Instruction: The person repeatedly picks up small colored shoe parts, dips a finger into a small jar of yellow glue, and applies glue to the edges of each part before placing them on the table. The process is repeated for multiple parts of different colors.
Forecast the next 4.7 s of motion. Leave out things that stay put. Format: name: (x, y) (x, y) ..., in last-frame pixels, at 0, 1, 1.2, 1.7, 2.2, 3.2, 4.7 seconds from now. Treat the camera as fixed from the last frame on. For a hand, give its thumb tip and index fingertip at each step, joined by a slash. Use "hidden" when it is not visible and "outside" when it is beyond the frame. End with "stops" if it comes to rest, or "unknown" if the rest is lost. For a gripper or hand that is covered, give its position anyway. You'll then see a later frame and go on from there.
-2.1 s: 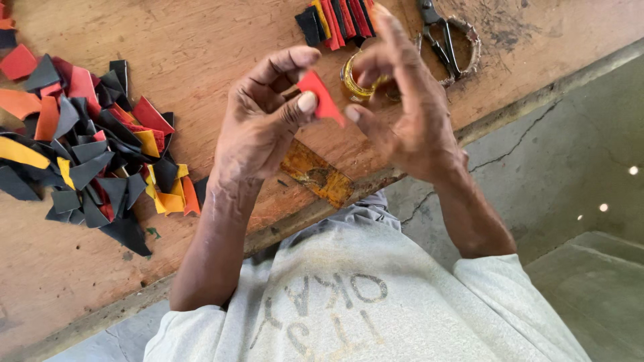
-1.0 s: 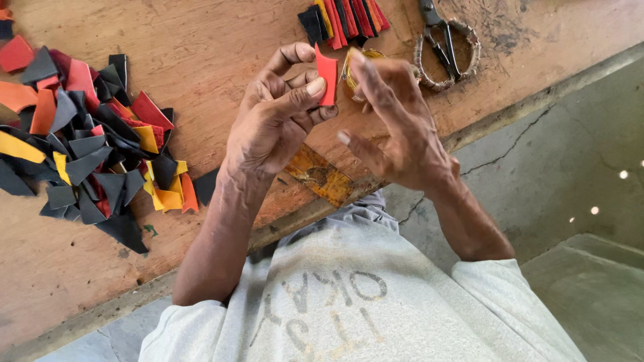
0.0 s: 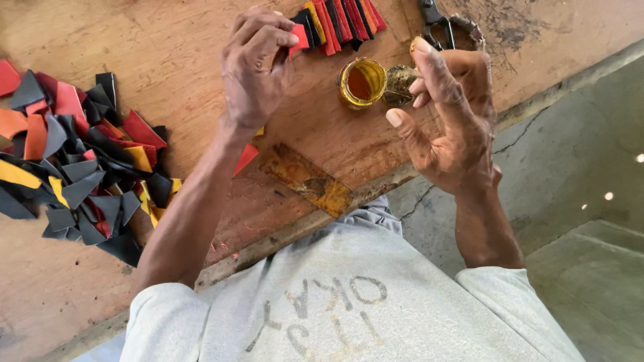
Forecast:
yellow leather piece: (260, 132) hidden hidden (257, 125) (252, 118) (311, 111) (310, 127)
left hand: (294, 42)/(291, 41) (280, 58)/(286, 36) (292, 64)/(285, 41) (252, 106)/(246, 100) (249, 130)/(238, 120) (297, 121)/(293, 92) (296, 130)/(293, 98)
right hand: (389, 111)/(424, 57) (381, 116)/(405, 59) (373, 121)/(398, 61) (367, 141)/(366, 92) (356, 136)/(362, 98) (331, 183)/(340, 100) (330, 133)/(323, 90)

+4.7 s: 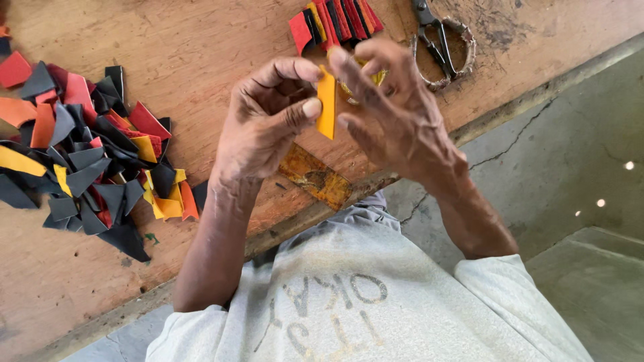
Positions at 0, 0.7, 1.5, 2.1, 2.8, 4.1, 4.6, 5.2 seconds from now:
yellow leather piece: (326, 103) (307, 88) (320, 81) (309, 68) (297, 40) (293, 25) stops
narrow red leather strip: (254, 146) (254, 146) (254, 146) (254, 146) (254, 146) (254, 146) (250, 138) (265, 88)
left hand: (313, 104)/(312, 72) (306, 94)/(303, 71) (310, 84)/(315, 60) (299, 76)/(302, 46) (282, 47)/(295, 42) (265, 88)/(263, 73) (248, 138)/(236, 129) (259, 92)/(253, 72)
right hand: (342, 115)/(341, 64) (412, 78)/(397, 72) (336, 164)/(342, 85) (337, 130)/(332, 109) (393, 89)/(423, 37) (376, 122)/(379, 74) (367, 120)/(368, 81) (383, 114)/(387, 91)

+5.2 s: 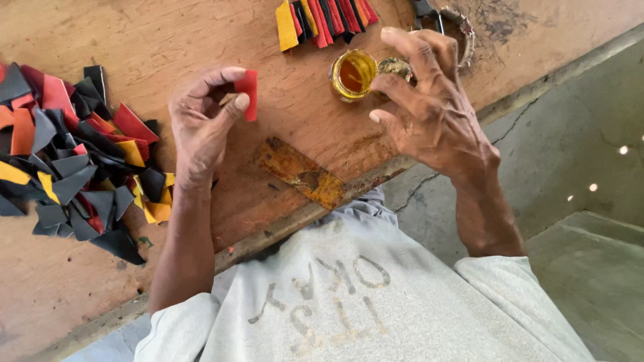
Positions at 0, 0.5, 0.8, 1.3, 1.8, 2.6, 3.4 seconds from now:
narrow red leather strip: (249, 96) (271, 100) (274, 108) (291, 111) (286, 110) (265, 93) (264, 92)
left hand: (243, 100)/(236, 79) (264, 108)/(261, 87) (269, 114)/(264, 92) (280, 117)/(280, 90) (273, 117)/(275, 85) (253, 105)/(248, 69) (252, 102)/(244, 66)
right hand: (372, 116)/(375, 93) (384, 104)/(418, 42) (367, 122)/(399, 67) (322, 172)/(337, 93) (301, 170)/(305, 82) (282, 166)/(271, 106) (280, 154)/(273, 108)

